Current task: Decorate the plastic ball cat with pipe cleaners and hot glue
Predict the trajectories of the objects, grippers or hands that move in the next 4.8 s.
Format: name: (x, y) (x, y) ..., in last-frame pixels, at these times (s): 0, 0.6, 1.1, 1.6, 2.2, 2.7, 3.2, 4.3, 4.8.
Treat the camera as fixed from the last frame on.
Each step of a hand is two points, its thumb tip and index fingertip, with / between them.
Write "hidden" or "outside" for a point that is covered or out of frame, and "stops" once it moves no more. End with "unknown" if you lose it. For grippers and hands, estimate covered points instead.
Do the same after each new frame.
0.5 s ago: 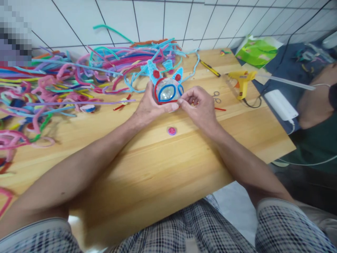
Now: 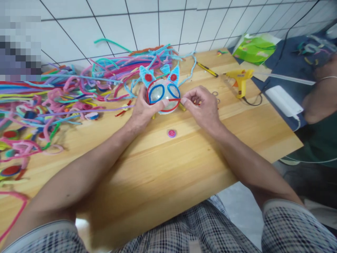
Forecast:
long red pipe cleaner: (180, 100) (181, 99) (179, 101) (180, 102) (181, 104) (186, 106) (179, 103) stops
left hand: (168, 100)/(158, 83) (163, 99)/(160, 88) (163, 99)/(161, 90) (165, 101)/(159, 90) (168, 107)/(156, 87) (173, 108)/(157, 80) (171, 107)/(156, 85) unknown
right hand: (177, 97)/(183, 102) (179, 98)/(184, 104) (177, 100)/(183, 105) (177, 99)/(184, 104) (180, 103)/(180, 93) (180, 100)/(182, 91) (177, 103)/(182, 94) (176, 103)/(182, 97) (178, 105)/(182, 99)

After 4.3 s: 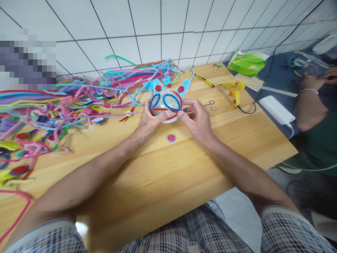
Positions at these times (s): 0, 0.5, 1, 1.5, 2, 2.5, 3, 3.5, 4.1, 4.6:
plastic ball cat with blue ears: (166, 104) (166, 104) (166, 105) (168, 105) (174, 111) (173, 113) (171, 115) stops
long red pipe cleaner: (177, 111) (177, 112) (175, 113) (179, 112) (191, 113) (194, 116) (204, 114) (207, 111) (216, 114) (221, 117)
right hand: (175, 111)/(180, 105) (177, 112)/(180, 107) (176, 114)/(181, 108) (177, 111)/(184, 107) (181, 115)/(188, 107) (179, 117)/(184, 109) (183, 110)/(185, 105) (181, 129)/(188, 131) (179, 120)/(184, 120) (178, 122)/(182, 122)

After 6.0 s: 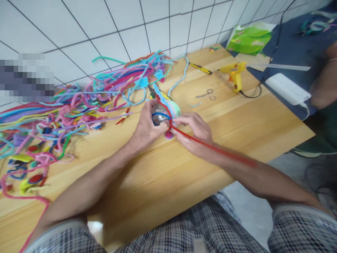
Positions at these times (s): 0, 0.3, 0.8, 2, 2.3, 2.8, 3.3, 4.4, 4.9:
plastic ball cat with blue ears: (165, 114) (165, 114) (167, 115) (169, 110) (168, 109) (167, 107) (167, 109) (166, 111) (153, 93)
long red pipe cleaner: (211, 147) (208, 149) (205, 157) (202, 164) (200, 168) (163, 158) (173, 167) (198, 151) (183, 141)
left hand: (165, 123)/(160, 103) (164, 122)/(160, 103) (170, 125)/(161, 101) (174, 121)/(165, 99) (172, 121)/(158, 92) (177, 119)/(153, 91) (174, 121)/(154, 93) (175, 121)/(163, 104) (154, 100)/(145, 88)
right hand: (172, 128)/(172, 122) (170, 127)/(176, 107) (163, 132)/(173, 103) (167, 130)/(175, 97) (170, 130)/(170, 114) (174, 130)/(166, 127) (174, 127)/(167, 124) (177, 124)/(172, 113) (188, 108)/(188, 101)

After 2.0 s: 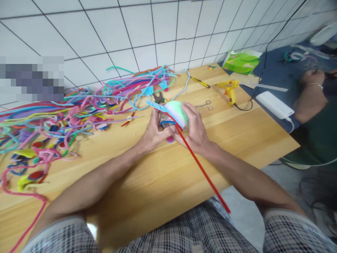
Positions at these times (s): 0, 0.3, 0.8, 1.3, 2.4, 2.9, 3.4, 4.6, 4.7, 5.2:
plastic ball cat with blue ears: (173, 116) (172, 114) (170, 114) (171, 115) (170, 116) (159, 100) (135, 79) (150, 88) (150, 90) (156, 95)
long red pipe cleaner: (200, 166) (199, 169) (166, 158) (174, 168) (197, 155) (184, 145) (131, 134) (169, 137) (175, 137) (179, 135)
yellow-handled pliers: (160, 100) (160, 100) (160, 100) (160, 100) (160, 100) (160, 100) (160, 100) (218, 122) (221, 124) (223, 131)
left hand: (177, 126)/(169, 106) (176, 125)/(163, 100) (179, 124)/(159, 99) (177, 125)/(160, 100) (177, 126)/(166, 111) (161, 106)/(152, 96) (126, 80)/(130, 76) (152, 100)/(141, 83) (153, 101)/(143, 85) (158, 105)/(147, 92)
right hand: (169, 134)/(179, 105) (172, 134)/(174, 119) (176, 134)/(170, 130) (176, 131)/(170, 128) (179, 129)/(174, 119) (188, 115)/(189, 109) (178, 115)/(179, 112) (219, 139)/(216, 134) (222, 143)/(219, 137) (205, 147)/(201, 146)

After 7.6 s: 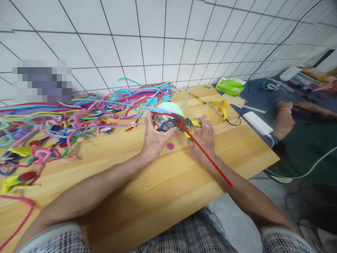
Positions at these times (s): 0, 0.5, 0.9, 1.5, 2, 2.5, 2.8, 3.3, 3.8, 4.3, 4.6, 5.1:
plastic ball cat with blue ears: (168, 116) (166, 115) (167, 115) (167, 117) (167, 117) (167, 120) (167, 121) (167, 122) stops
long red pipe cleaner: (204, 152) (210, 147) (206, 149) (213, 135) (217, 124) (213, 127) (209, 127) (203, 124) (200, 123) (198, 120) (197, 113) (197, 102)
right hand: (191, 134)/(189, 126) (186, 136)/(186, 127) (186, 137)/(186, 129) (186, 135)/(186, 132) (189, 135)/(190, 123) (188, 137)/(187, 126) (187, 137)/(187, 126) (189, 140)/(187, 128) (188, 138)/(188, 126) (186, 136)/(190, 124) (186, 136)/(189, 121) (190, 139)/(197, 124)

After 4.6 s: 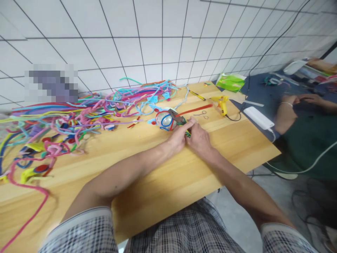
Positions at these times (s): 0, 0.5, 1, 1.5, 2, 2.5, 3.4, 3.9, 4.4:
long red pipe cleaner: (196, 109) (195, 97) (197, 95) (196, 113) (201, 114) (211, 95) (193, 101) (182, 111) (192, 104)
yellow-handled pliers: (181, 122) (182, 119) (183, 119) (186, 121) (185, 120) (187, 120) (191, 120) (192, 135) (189, 136)
left hand: (196, 118)/(193, 123) (190, 111)/(189, 118) (187, 105)/(189, 120) (195, 113)/(195, 121) (173, 126)/(160, 114) (177, 121)/(162, 103) (176, 120)/(158, 104) (177, 122)/(159, 105) (177, 124)/(160, 107)
right hand: (186, 132)/(188, 117) (190, 134)/(196, 120) (191, 134)/(196, 125) (190, 132)/(197, 113) (190, 131)/(192, 120) (194, 129)/(193, 117) (198, 133)/(197, 115) (198, 140)/(196, 129) (179, 110)/(182, 113)

